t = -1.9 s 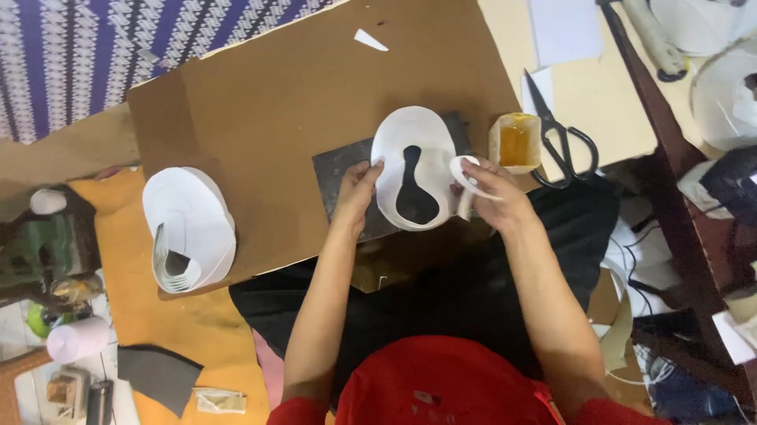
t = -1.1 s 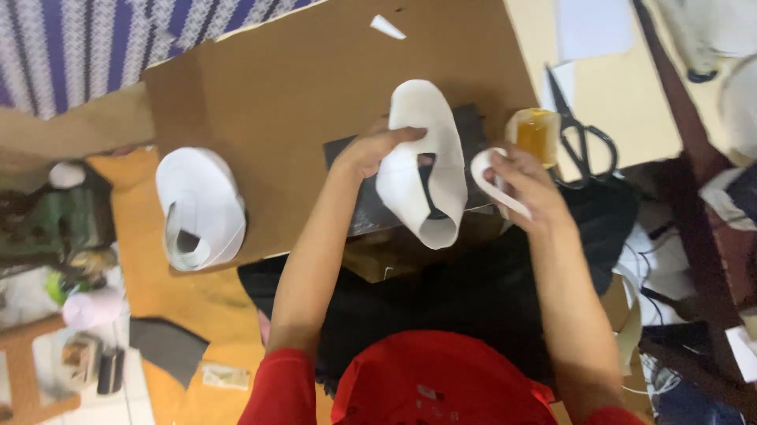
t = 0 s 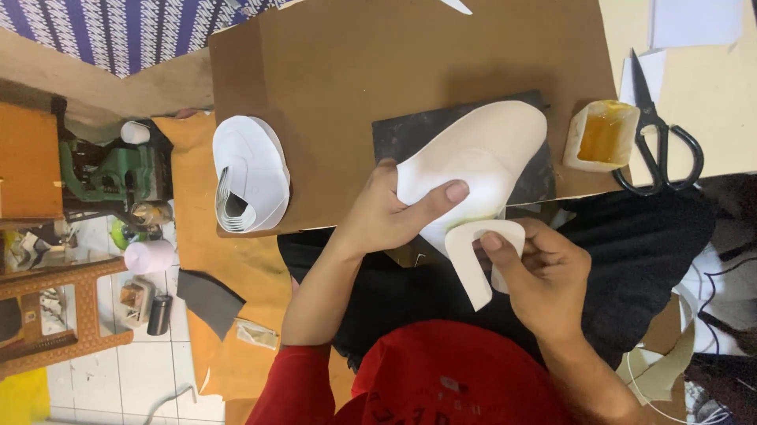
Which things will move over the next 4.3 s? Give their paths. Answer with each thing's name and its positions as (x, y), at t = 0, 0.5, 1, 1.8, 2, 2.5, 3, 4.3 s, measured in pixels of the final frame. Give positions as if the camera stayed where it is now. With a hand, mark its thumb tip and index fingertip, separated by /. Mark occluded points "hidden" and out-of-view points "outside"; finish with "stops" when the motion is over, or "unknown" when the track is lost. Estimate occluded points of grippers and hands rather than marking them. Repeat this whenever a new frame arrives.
white shoe upper: (473, 163) (487, 177) (489, 182) (466, 192) (460, 194) (436, 205) (445, 193) (443, 199)
white U-shaped strip: (475, 240) (474, 252) (474, 257) (477, 252) (474, 250) (487, 235) stops
left hand: (455, 194)/(457, 196) (457, 211)/(462, 214) (454, 222)/(459, 221) (466, 249)/(453, 225) (460, 237)/(441, 218) (432, 230)/(448, 197) (444, 235)/(405, 243) (452, 226)/(429, 222)
right hand: (488, 232)/(492, 232) (484, 252)/(494, 251) (484, 256)/(492, 255) (478, 245)/(485, 251) (469, 241)/(478, 245) (474, 240)/(480, 227) (475, 243)/(471, 220) (462, 230)/(469, 217)

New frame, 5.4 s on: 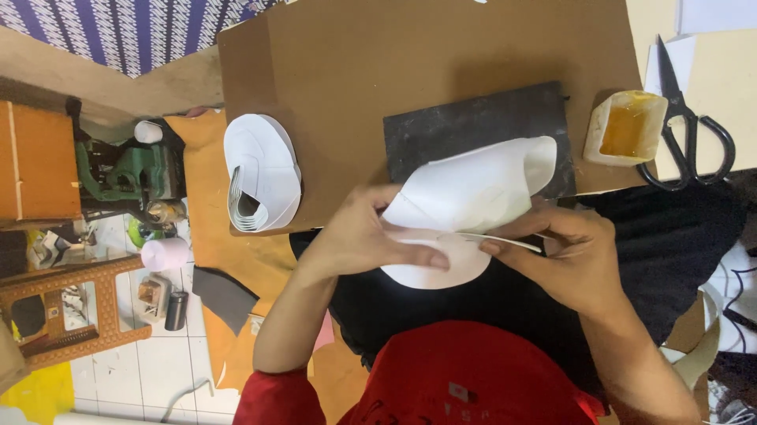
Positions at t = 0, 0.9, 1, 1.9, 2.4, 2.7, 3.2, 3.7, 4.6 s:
white shoe upper: (464, 207) (460, 222) (460, 224) (472, 215) (462, 225) (467, 215) (449, 233) (446, 188) (429, 184)
left hand: (444, 265)/(446, 214) (448, 276)/(446, 236) (449, 281)/(448, 242) (470, 259)/(451, 182) (458, 264)/(456, 209) (459, 263)/(457, 228) (458, 232)/(453, 205) (407, 158)/(444, 126) (432, 192)/(436, 197)
right hand: (486, 249)/(497, 236) (504, 248)/(522, 244) (505, 249)/(525, 245) (475, 252)/(480, 222) (499, 227)/(500, 223) (512, 194)/(520, 193) (484, 245)/(481, 229) (474, 204)/(483, 187) (472, 206)/(464, 197)

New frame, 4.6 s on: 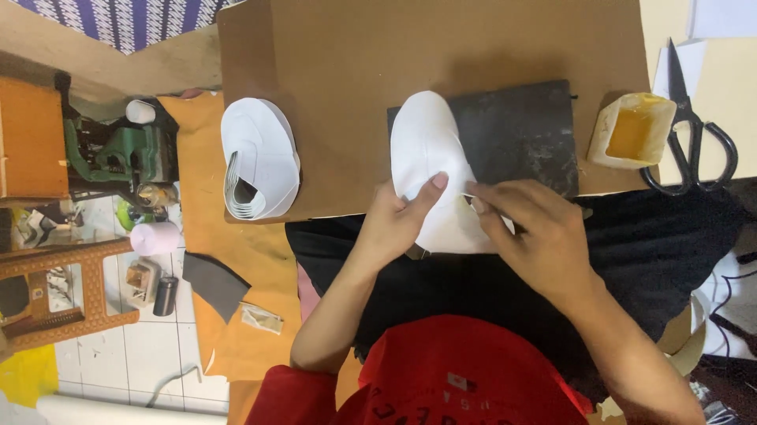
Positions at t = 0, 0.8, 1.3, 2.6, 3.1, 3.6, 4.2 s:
white shoe upper: (435, 177) (450, 187) (450, 165) (420, 149) (420, 159) (432, 158) (407, 164)
white U-shaped strip: hidden (479, 237) (472, 219) hidden hidden hidden hidden
left hand: (438, 186)/(440, 191) (463, 194)/(441, 166) (460, 174)/(444, 166) (446, 175)/(409, 144) (436, 169)/(417, 149) (448, 196)/(434, 216) (427, 187)/(419, 177)
right hand: (479, 201)/(472, 192) (487, 209)/(491, 200) (467, 182)/(474, 175) (464, 205)/(471, 193) (463, 210)/(462, 215) (451, 182)/(440, 189) (448, 203)/(458, 209)

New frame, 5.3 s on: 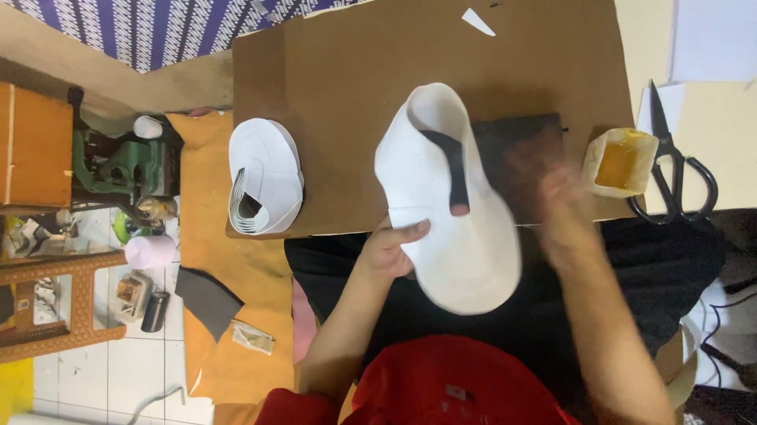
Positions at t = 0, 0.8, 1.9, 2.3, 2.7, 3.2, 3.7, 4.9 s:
white shoe upper: (445, 201) (473, 184) (459, 212) (459, 207) (508, 162) (447, 200) (433, 194) (434, 193)
left hand: (430, 228)/(443, 187) (448, 199)/(441, 189) (449, 201)/(439, 193) (425, 182)/(433, 190) (403, 221)/(454, 201) (438, 210)/(423, 162) (422, 205)/(412, 162) (416, 214)/(413, 182)
right hand: (508, 188)/(522, 152) (461, 222)/(484, 192) (437, 235)/(467, 203) (489, 222)/(473, 167) (487, 180)/(539, 131) (478, 199)/(479, 175) (446, 220)/(451, 198) (454, 220)/(446, 190)

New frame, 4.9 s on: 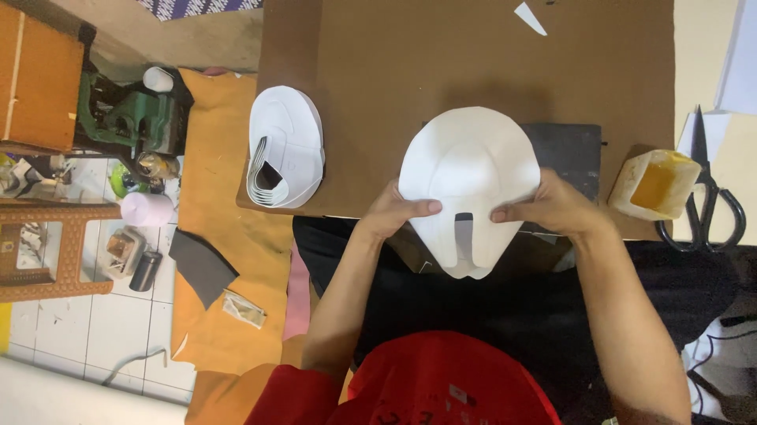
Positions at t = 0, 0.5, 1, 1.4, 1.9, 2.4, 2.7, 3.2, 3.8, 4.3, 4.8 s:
white shoe upper: (468, 189) (380, 194) (283, 169) (294, 145) (292, 142) (387, 129) (570, 109) (751, 87) outside outside outside
stack of white shoe uppers: (285, 146) (285, 146) (285, 146) (289, 150) (289, 146) (386, 135) (565, 116) (736, 97) outside outside outside
left hand: (448, 208)/(447, 175) (339, 194)/(333, 174) (236, 155)/(239, 155) (255, 143)/(256, 148) (249, 118)/(256, 136) (344, 96)/(383, 91) (509, 120)/(529, 103) (723, 81)/(751, 80) outside outside outside
right hand: (484, 220)/(480, 187) (405, 196)/(397, 172) (294, 146)/(306, 136) (308, 139)/(323, 130) (307, 137)/(320, 147) (407, 125)/(411, 121) (648, 107)/(688, 103) outside outside outside outside

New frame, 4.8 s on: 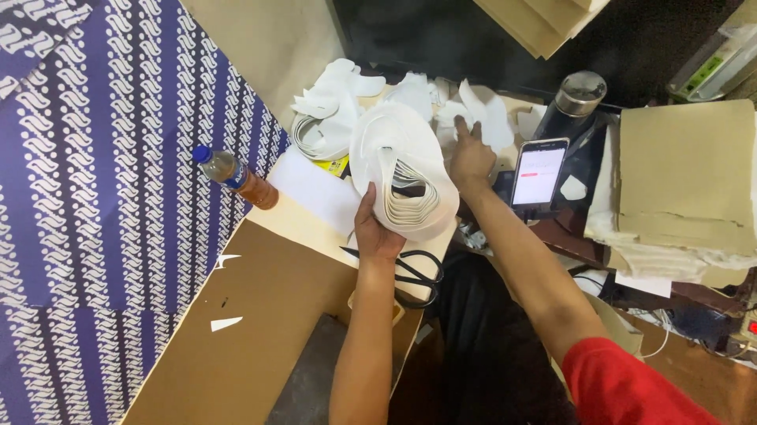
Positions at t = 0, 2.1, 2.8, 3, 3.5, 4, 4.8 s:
white shoe upper: (400, 169) (465, 152) hidden hidden hidden hidden hidden
stack of white shoe uppers: (402, 172) (459, 159) stops
stack of white shoe uppers: (473, 135) (436, 293) (233, 375) (271, 380) (296, 402) (307, 387) (304, 387)
bunch of white U-shaped strips: (485, 114) (464, 283) (194, 402) (227, 419) outside (256, 416) (314, 266)
left hand: (369, 181)/(388, 163) (424, 160)/(429, 158) (219, 419)/(235, 376) (240, 418)/(245, 396) (254, 421)/(268, 398) (268, 420)/(279, 391) outside/(268, 408)
right hand: (459, 145)/(455, 116) (447, 308)/(440, 296) (271, 409)/(218, 413) outside/(242, 417) outside/(261, 412) (291, 403)/(264, 388) (325, 267)/(335, 246)

